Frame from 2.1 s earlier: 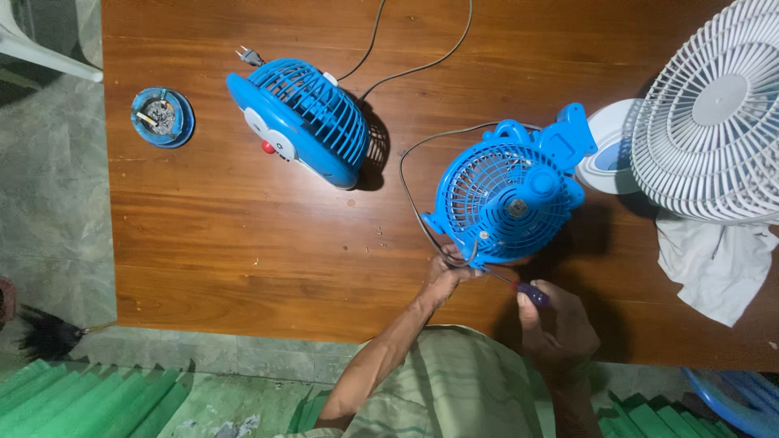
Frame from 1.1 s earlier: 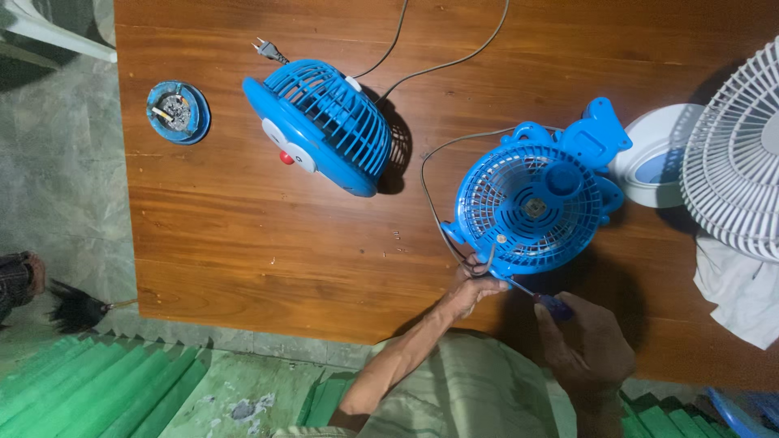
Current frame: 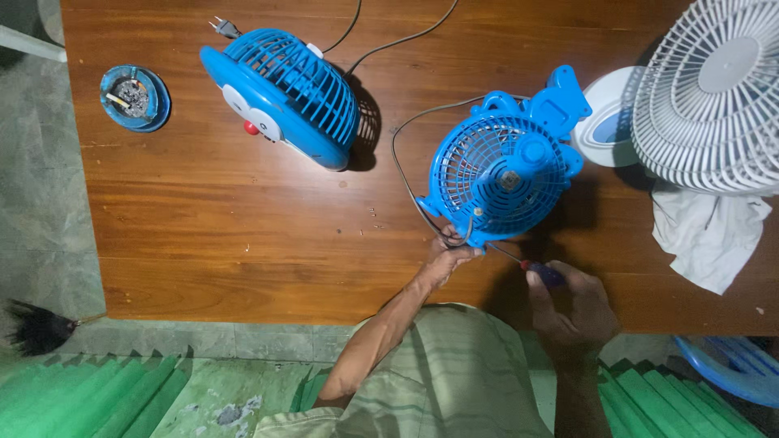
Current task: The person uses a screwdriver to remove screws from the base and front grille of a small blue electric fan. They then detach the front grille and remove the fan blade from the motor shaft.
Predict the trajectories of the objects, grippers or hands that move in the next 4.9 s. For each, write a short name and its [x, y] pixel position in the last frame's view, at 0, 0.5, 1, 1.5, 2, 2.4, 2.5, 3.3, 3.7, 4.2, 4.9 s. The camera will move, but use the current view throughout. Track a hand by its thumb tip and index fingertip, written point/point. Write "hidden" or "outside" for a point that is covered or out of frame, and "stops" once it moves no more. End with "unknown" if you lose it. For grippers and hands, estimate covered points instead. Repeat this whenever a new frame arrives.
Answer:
screwdriver with purple handle: [531, 268] [528, 275] [522, 286] [514, 294] [509, 284] [504, 282] [503, 287] [505, 292] [506, 287] stops
blue fan rear housing with blade: [502, 174] [504, 172] [506, 169] [506, 169] [506, 169] [507, 170] [507, 170] [510, 171] [511, 167] stops
right hand: [533, 273]/[555, 265] [529, 279]/[551, 272] [516, 291]/[537, 282] [507, 298]/[524, 298] [508, 295]/[520, 294] [508, 287]/[523, 288] [510, 296]/[517, 297] [512, 295]/[516, 287] [513, 287]/[523, 269] [516, 290]/[527, 282] [516, 288]/[531, 285]

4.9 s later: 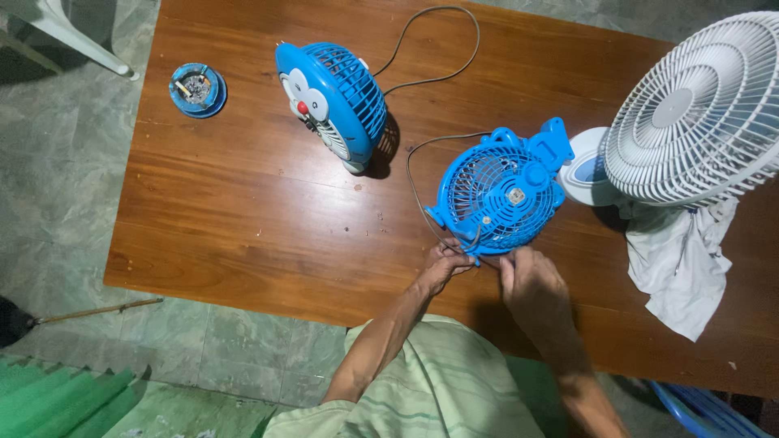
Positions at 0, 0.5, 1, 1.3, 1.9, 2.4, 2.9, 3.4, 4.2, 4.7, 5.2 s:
screwdriver with purple handle: [494, 263] [497, 264] [499, 263] [495, 263] [497, 263] [490, 268] [529, 268] [527, 268] [487, 260] stops
left hand: [469, 260]/[463, 244] [468, 259]/[460, 242] [468, 258]/[461, 243] [468, 258]/[460, 242] [468, 258]/[460, 243] [470, 259]/[461, 243] [467, 258]/[459, 240] [481, 273]/[456, 239] [472, 264]/[456, 237] stops
right hand: [499, 264]/[511, 261] [502, 267]/[506, 259] [497, 266]/[504, 255] [500, 262]/[507, 258] [499, 262]/[514, 261] [494, 269]/[495, 262] [536, 269]/[543, 260] [530, 263]/[540, 255] [494, 260]/[499, 254] [478, 265]/[487, 257] [481, 262]/[487, 253]

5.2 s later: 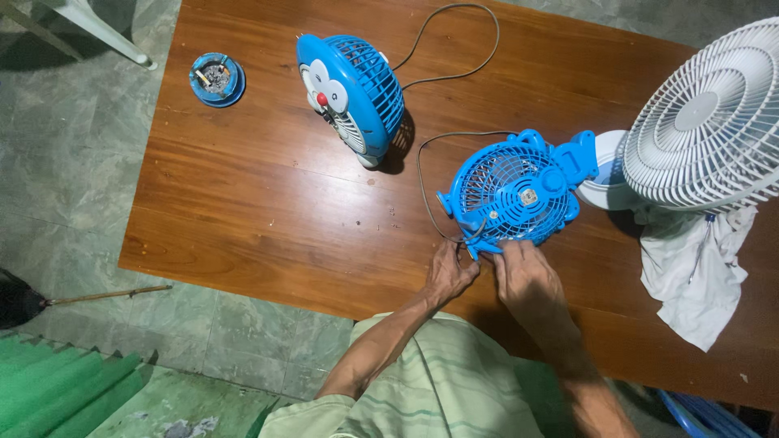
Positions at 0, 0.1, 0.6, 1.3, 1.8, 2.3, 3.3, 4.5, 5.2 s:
screwdriver with purple handle: [491, 258] [486, 262] [490, 263] [524, 266] [582, 291] [571, 283] [523, 328] stops
blue fan rear housing with blade: [512, 196] [513, 197] [513, 196] [513, 197] [508, 198] [507, 197] [484, 202] [484, 206] [484, 220]
left hand: [477, 262]/[466, 236] [477, 262]/[466, 236] [477, 262]/[464, 235] [476, 263]/[464, 236] [461, 255]/[455, 227] [464, 253]/[459, 228] [428, 234]/[421, 218] [419, 233]/[423, 221] [415, 223]/[405, 207]
right hand: [489, 260]/[496, 252] [489, 264]/[487, 256] [491, 264]/[497, 248] [523, 267]/[528, 251] [557, 269]/[560, 268] [540, 266]/[551, 266] [528, 239]/[536, 234] [563, 218]/[568, 222] [522, 280]/[555, 216]

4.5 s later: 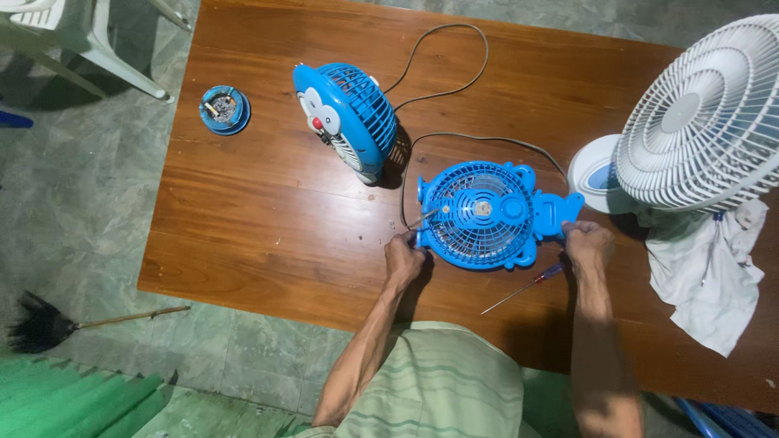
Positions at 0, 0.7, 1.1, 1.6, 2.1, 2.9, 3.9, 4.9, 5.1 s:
blue fan rear housing with blade: [482, 214] [482, 228] [482, 230] [489, 223] [488, 215] [488, 209] [495, 197] [488, 210] [486, 210]
blue and white front grille with yellow feet: hidden hidden hidden hidden hidden hidden [415, 191] [407, 217] [401, 221]
left hand: [418, 243]/[421, 232] [414, 234]/[403, 218] [430, 249]/[434, 246] [438, 254]/[453, 258] [440, 252]/[457, 256] [452, 250]/[458, 244] [457, 250]/[460, 238] [446, 265]/[454, 263] [443, 268]/[449, 268]
right hand: [564, 223]/[569, 227] [523, 287]/[554, 221] [514, 289]/[552, 242] [495, 293]/[523, 268] [484, 291]/[500, 279] [480, 285]/[502, 275] [483, 274]/[488, 275] [477, 287]/[495, 280] [477, 288]/[503, 280]

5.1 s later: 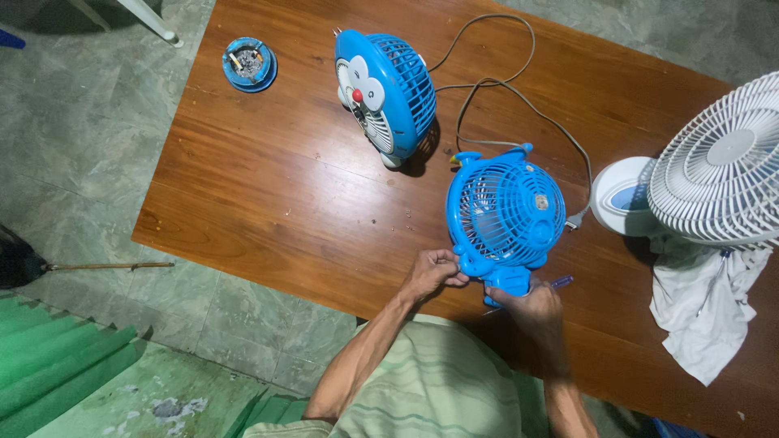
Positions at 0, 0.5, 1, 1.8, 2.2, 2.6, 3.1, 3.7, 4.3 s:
blue fan rear housing with blade: [509, 214] [519, 221] [515, 216] [516, 240] [473, 257] [468, 252] [479, 261] [481, 254] [450, 273]
blue and white front grille with yellow feet: [458, 213] [460, 225] [493, 225] [544, 193] stops
left hand: [455, 265]/[461, 266] [454, 272]/[459, 272] [463, 271]/[467, 259] [433, 206]/[448, 207] [399, 198]/[429, 199] [396, 200]/[422, 202] [415, 222]/[429, 226] [414, 230]/[425, 229] [404, 255]/[402, 237]
right hand: [489, 290]/[514, 285] [506, 292]/[527, 281] [517, 295]/[559, 272] [526, 333]/[562, 304] [508, 346]/[507, 315] [528, 320]/[505, 317] [591, 249]/[550, 271] [585, 233]/[568, 255] [551, 266]/[536, 290]

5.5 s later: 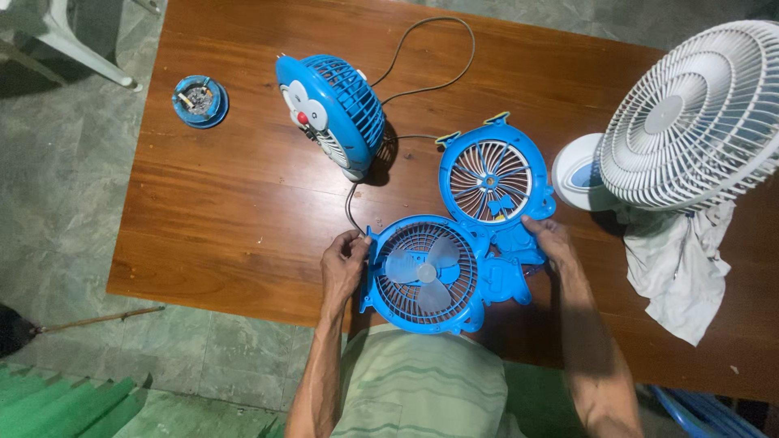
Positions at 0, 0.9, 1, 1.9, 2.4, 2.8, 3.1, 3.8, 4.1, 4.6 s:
blue and white front grille with yellow feet: [492, 183] [471, 139] [457, 142] [493, 126] [509, 150] [509, 154] [514, 155] [514, 164] stops
left hand: [366, 240]/[359, 234] [401, 183]/[403, 179] [407, 183]/[408, 180] [387, 173]/[392, 166] [414, 190]/[430, 182] [419, 216]/[433, 199] [391, 214]/[411, 201] [347, 232]/[344, 221] [352, 268]/[365, 275] [384, 273]/[386, 271]
right hand: [523, 219]/[523, 226] [503, 192]/[515, 170] [494, 193]/[509, 173] [516, 184]/[528, 168] [526, 204]/[532, 203] [526, 208]/[534, 205] [532, 221]/[549, 213] [507, 252]/[511, 247] [514, 256]/[516, 256] [523, 254]/[526, 254]

